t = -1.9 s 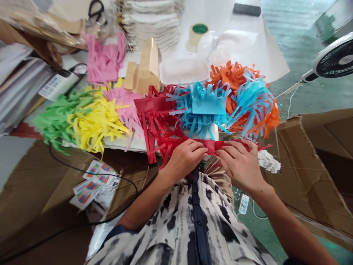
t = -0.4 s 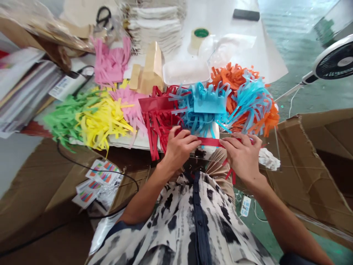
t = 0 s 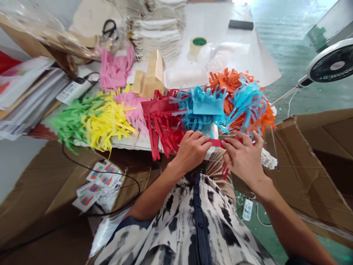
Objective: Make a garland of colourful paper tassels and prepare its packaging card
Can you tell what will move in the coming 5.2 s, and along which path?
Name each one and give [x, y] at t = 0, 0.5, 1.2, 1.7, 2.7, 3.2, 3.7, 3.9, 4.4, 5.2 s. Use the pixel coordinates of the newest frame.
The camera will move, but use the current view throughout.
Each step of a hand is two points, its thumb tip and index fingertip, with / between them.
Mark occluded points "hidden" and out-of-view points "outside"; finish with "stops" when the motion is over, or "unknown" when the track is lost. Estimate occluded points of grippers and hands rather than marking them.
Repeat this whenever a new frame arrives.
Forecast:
red tissue paper tassel: [216, 144] [211, 140] [208, 140] [208, 140] [207, 138] [210, 138] [206, 134] [208, 135] [199, 155] [192, 145]
left hand: [210, 147]/[210, 146] [204, 142]/[202, 143] [197, 137]/[195, 136] [188, 140]/[194, 141] [199, 135]/[195, 137] [200, 136]/[202, 137] [204, 137]/[201, 138] [205, 135]/[203, 139] [220, 143]/[212, 142] [208, 120]/[201, 125]
right hand: [225, 150]/[220, 145] [218, 143]/[217, 143] [219, 140]/[222, 143] [228, 143]/[223, 143] [218, 139]/[219, 141] [221, 139]/[219, 136] [212, 133]/[211, 139] [211, 135]/[211, 138] [224, 135]/[218, 135] [202, 115]/[198, 115]

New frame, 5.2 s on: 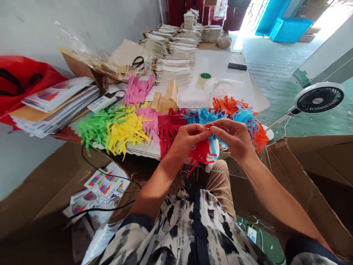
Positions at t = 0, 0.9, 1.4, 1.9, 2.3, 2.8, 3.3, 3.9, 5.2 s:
red tissue paper tassel: [201, 149] [177, 146] [179, 149] [185, 144] [187, 146] [189, 147] [193, 148] [195, 148] [212, 150]
left hand: [214, 131]/[208, 135] [175, 124]/[176, 127] [179, 128]/[179, 132] [199, 137]/[196, 140] [199, 138]/[197, 141] [201, 140]/[199, 143] [204, 141]/[202, 142] [205, 140]/[204, 143] [221, 154]/[218, 153]
right hand: [209, 128]/[206, 128] [190, 108]/[191, 107] [187, 99]/[189, 100] [198, 130]/[201, 133] [201, 131]/[202, 137] [201, 134]/[203, 138] [205, 134]/[205, 137] [206, 136]/[207, 140] [218, 146]/[219, 149]

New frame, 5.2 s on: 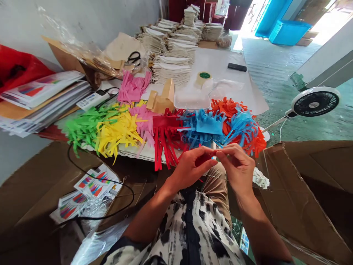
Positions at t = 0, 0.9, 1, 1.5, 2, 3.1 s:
red tissue paper tassel: [210, 155] [265, 87] [263, 91] [238, 112] stops
left hand: [219, 162]/[216, 160] [207, 159]/[206, 164] [197, 151]/[197, 155] [155, 119]/[152, 118] [157, 119]/[156, 118] [151, 120]/[152, 120]
right hand: [217, 153]/[217, 157] [260, 107]/[257, 96] [242, 119]/[237, 107] [245, 145]/[246, 145] [251, 170]/[257, 174] [160, 118]/[160, 120]

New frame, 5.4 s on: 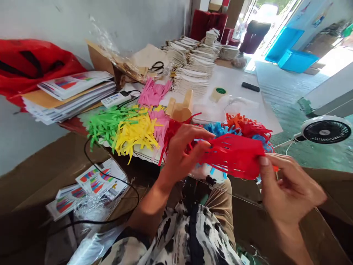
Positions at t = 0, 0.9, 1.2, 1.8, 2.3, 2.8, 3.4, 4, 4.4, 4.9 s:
red tissue paper tassel: [232, 155] [244, 212] [224, 174] [227, 176] [225, 174] [222, 174] [231, 174] stops
left hand: [210, 142]/[213, 137] [255, 199]/[237, 190] [209, 151]/[206, 145] [220, 185]/[225, 180] [216, 170]/[212, 172] [214, 166]/[208, 166] [228, 180]/[231, 174] [225, 187]/[226, 182] [220, 178]/[225, 174] [222, 180]/[223, 177]
right hand: [260, 163]/[260, 160] [261, 206]/[259, 207] [234, 172]/[237, 172] [232, 195]/[227, 181] [235, 179]/[234, 185] [233, 176]/[237, 183] [233, 176]/[236, 181] [239, 195]/[233, 185] [239, 191]/[234, 186] [237, 186]/[233, 185]

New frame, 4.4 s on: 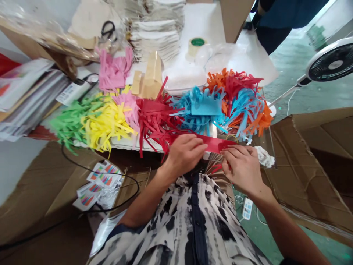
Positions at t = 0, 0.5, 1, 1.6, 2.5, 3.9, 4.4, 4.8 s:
red tissue paper tassel: [213, 144] [215, 145] [211, 146] [210, 146] [204, 145] [211, 144] [213, 145] [209, 144]
left hand: [202, 150]/[206, 145] [208, 150]/[209, 148] [199, 143]/[195, 143] [199, 143]/[195, 143] [179, 141]/[184, 146] [200, 142]/[195, 144] [205, 146]/[210, 148] [193, 141]/[199, 141]
right hand: [225, 158]/[220, 153] [222, 153]/[219, 152] [224, 149]/[226, 154] [223, 146]/[227, 152] [229, 156]/[223, 152] [223, 144]/[225, 147] [224, 151]/[217, 147] [225, 151]/[221, 149]

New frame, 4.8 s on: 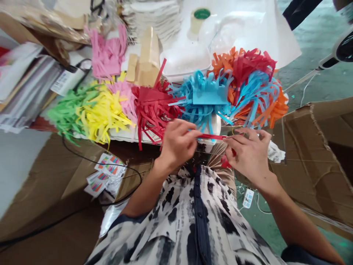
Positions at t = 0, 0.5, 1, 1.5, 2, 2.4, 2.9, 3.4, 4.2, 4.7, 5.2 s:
red tissue paper tassel: [211, 137] [216, 137] [214, 135] [214, 138] [209, 151] [194, 166] [193, 151] [174, 144] [156, 137] [157, 142] [164, 134]
left hand: [194, 134]/[200, 134] [210, 136]/[207, 136] [206, 132]/[201, 131] [207, 146]/[212, 142] [206, 156]/[212, 154] [211, 155]/[212, 153] [208, 130]/[203, 130] [182, 123]/[178, 126] [153, 109]/[157, 111] [153, 118]/[156, 119] [173, 125]/[175, 126]
right hand: [229, 144]/[224, 142] [225, 136]/[223, 138] [226, 136]/[227, 138] [220, 144]/[215, 142] [216, 154]/[213, 153] [223, 148]/[215, 148] [205, 119]/[208, 120] [176, 113]/[179, 113] [182, 74]/[181, 73] [182, 59]/[181, 61] [183, 123]/[180, 117]

